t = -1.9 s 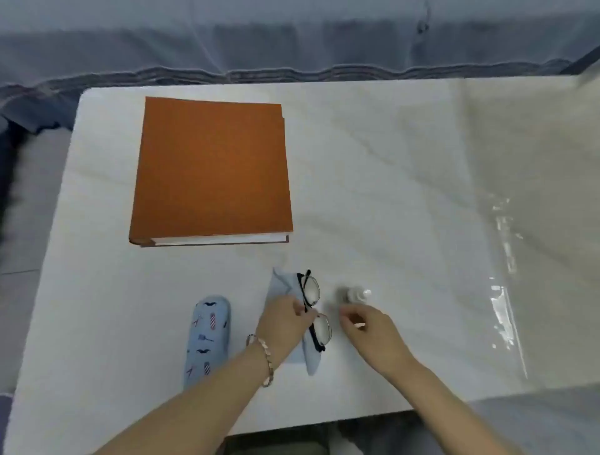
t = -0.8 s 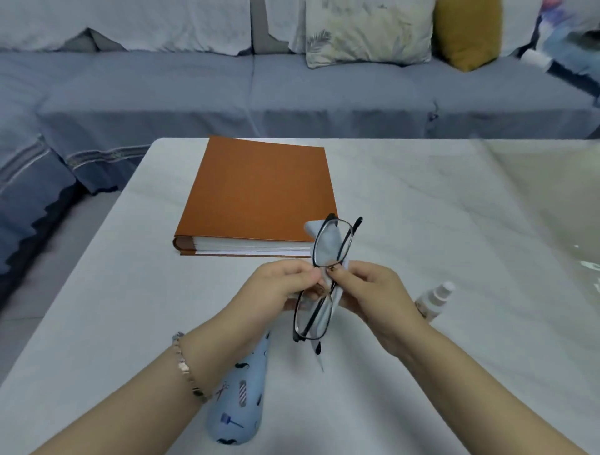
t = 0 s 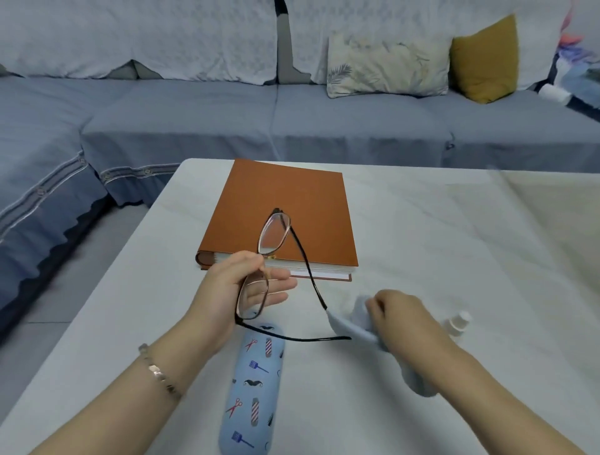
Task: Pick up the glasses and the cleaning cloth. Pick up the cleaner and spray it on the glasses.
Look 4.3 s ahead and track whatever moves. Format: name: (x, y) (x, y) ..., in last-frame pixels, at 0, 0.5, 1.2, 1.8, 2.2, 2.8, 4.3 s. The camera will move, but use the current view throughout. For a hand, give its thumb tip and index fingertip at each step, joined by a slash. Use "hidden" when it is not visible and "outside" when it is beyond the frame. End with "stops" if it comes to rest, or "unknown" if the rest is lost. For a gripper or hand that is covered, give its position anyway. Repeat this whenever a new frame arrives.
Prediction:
black-framed glasses: (266, 263) (303, 261) (310, 218) (355, 248) (385, 280) (377, 285) (364, 236)
light blue cleaning cloth: (368, 326) (384, 357) stops
small white spray bottle: (456, 326) (456, 326) (456, 326) (449, 329) (484, 281) (461, 274) (474, 275)
left hand: (262, 255)/(266, 269) (306, 256)/(307, 272) (308, 210)/(324, 216) (351, 240)/(366, 250) (379, 258)/(393, 284) (336, 280)/(344, 302) (326, 230)/(342, 255)
right hand: (375, 300)/(384, 319) (341, 246)/(323, 227) (335, 304)/(319, 288) (437, 328)/(446, 325) (432, 275)/(433, 226) (420, 260)/(423, 251) (433, 261)/(435, 199)

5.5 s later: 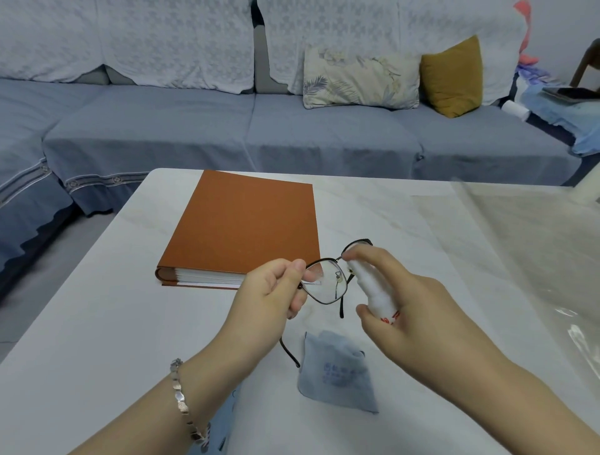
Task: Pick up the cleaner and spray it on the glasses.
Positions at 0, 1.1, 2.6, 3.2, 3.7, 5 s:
black-framed glasses: (338, 267) (346, 311) (320, 304) (336, 303) (355, 311) (316, 316)
small white spray bottle: (377, 293) (429, 317) (407, 346) (414, 346) (403, 332) (424, 326)
left hand: (299, 256)/(317, 280) (315, 313)/(329, 310) (299, 257)/(301, 237) (304, 254)/(304, 233) (327, 266)/(328, 246) (276, 259)/(288, 256)
right hand: (358, 303)/(341, 263) (395, 321)/(377, 275) (377, 331)/(363, 279) (391, 330)/(377, 295) (372, 318)/(361, 278) (406, 320)/(428, 300)

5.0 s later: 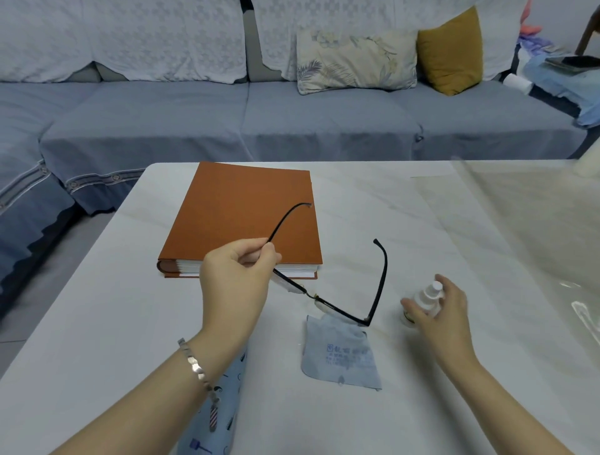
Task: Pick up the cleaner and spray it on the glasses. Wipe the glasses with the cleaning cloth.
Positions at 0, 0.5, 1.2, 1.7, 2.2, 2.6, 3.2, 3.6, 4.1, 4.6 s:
black-framed glasses: (313, 296) (325, 293) (275, 265) (289, 279) (300, 270) (279, 250) (313, 281) (319, 294) (322, 331) (330, 330)
light blue cleaning cloth: (339, 353) (339, 353) (336, 351) (376, 302) (366, 312) (351, 316) (348, 280) (348, 280) (347, 307) (343, 307)
left hand: (271, 243)/(282, 239) (272, 270)/(278, 252) (268, 250)/(285, 272) (292, 263)/(309, 282) (331, 294)/(299, 287) (313, 276)/(279, 272) (305, 266)/(311, 299) (327, 283)/(322, 322) (330, 307)/(325, 349) (336, 310)/(330, 351)
right hand: (406, 299)/(428, 278) (379, 266)/(380, 288) (349, 342)/(371, 350) (375, 296)/(377, 283) (360, 283)/(352, 261) (362, 330)/(370, 342) (356, 287)/(332, 269) (316, 276)/(323, 301) (323, 276)/(333, 291) (322, 294)/(333, 317)

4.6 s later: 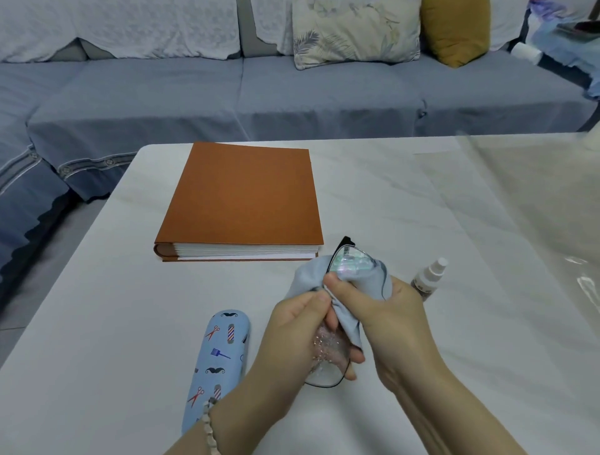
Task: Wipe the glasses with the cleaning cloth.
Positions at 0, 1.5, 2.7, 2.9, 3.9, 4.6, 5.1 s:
black-framed glasses: (333, 310) (340, 299) (333, 289) (335, 292) (333, 314) (331, 306) (330, 294)
light blue cleaning cloth: (347, 286) (371, 296) (405, 294) (391, 292) (359, 276) (371, 293) (377, 293)
left hand: (340, 290)/(334, 331) (345, 278)/(355, 321) (328, 268)/(338, 307) (334, 267)/(345, 307) (351, 278)/(361, 319) (353, 286)/(363, 320) (335, 280)/(336, 320)
right hand: (324, 274)/(336, 296) (343, 285)/(352, 304) (386, 262)/(380, 267) (414, 229)/(360, 257) (338, 264)/(343, 277) (343, 291)/(347, 307) (357, 290)/(356, 297)

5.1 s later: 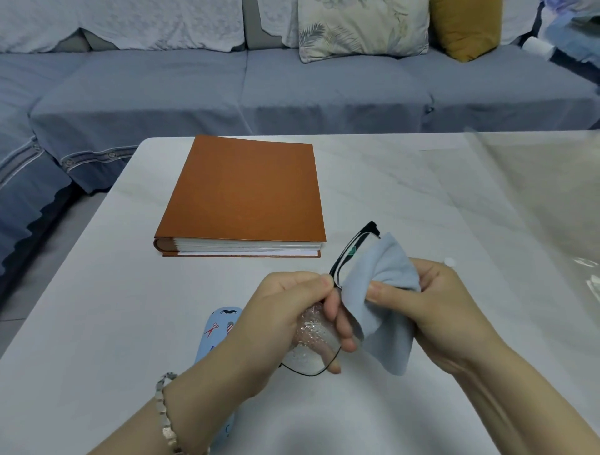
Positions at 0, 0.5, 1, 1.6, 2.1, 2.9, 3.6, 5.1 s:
black-framed glasses: (332, 296) (339, 303) (346, 299) (346, 305) (333, 314) (337, 303) (347, 289) (334, 299)
light blue cleaning cloth: (382, 296) (380, 274) (379, 268) (374, 277) (358, 275) (372, 277) (372, 270) (357, 349)
left hand: (337, 281)/(338, 323) (345, 285)/(352, 330) (361, 280)/(361, 319) (350, 280)/(361, 328) (350, 290)/(350, 334) (348, 276)/(345, 321) (352, 263)/(350, 305) (332, 274)/(335, 316)
right hand: (361, 292)/(359, 299) (377, 245)/(350, 276) (365, 256)/(358, 296) (357, 277)/(354, 313) (337, 268)/(350, 317) (368, 277)/(342, 322) (347, 280)/(348, 313) (339, 301)/(334, 319)

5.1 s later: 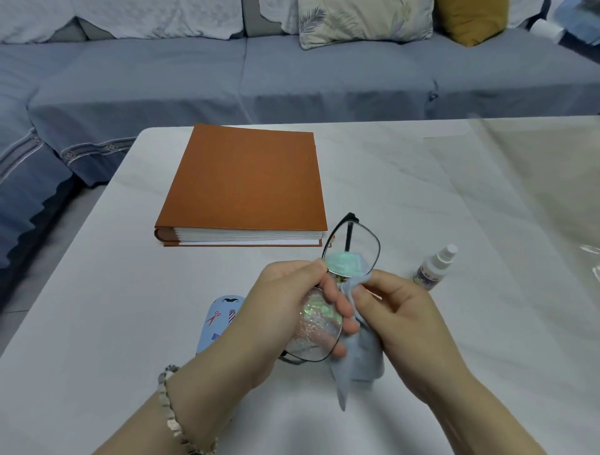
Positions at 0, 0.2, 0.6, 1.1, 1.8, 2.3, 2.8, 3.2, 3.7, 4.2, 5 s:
black-framed glasses: (335, 283) (334, 279) (285, 246) (287, 250) (292, 242) (311, 249) (315, 257) (328, 255) (331, 251) (327, 254) (333, 255)
light blue cleaning cloth: (357, 333) (357, 338) (371, 314) (366, 317) (361, 297) (372, 307) (344, 325) (335, 318) (349, 334) (339, 308) (357, 302)
left hand: (332, 259)/(335, 300) (328, 260)/(336, 301) (282, 221)/(291, 259) (320, 259)/(286, 261) (270, 222)/(294, 254) (298, 229)/(343, 260) (308, 241)/(362, 256) (341, 255)/(368, 250) (318, 235)/(352, 251) (338, 250)/(368, 254) (330, 245)/(378, 242)
right hand: (339, 286)/(334, 303) (337, 277)/(330, 295) (363, 274)/(350, 279) (354, 305)/(361, 292) (361, 283)/(362, 299) (401, 291)/(372, 310) (320, 291)/(307, 314) (322, 271)/(320, 303) (319, 307)/(323, 326) (331, 259)/(324, 304) (320, 297)/(331, 333)

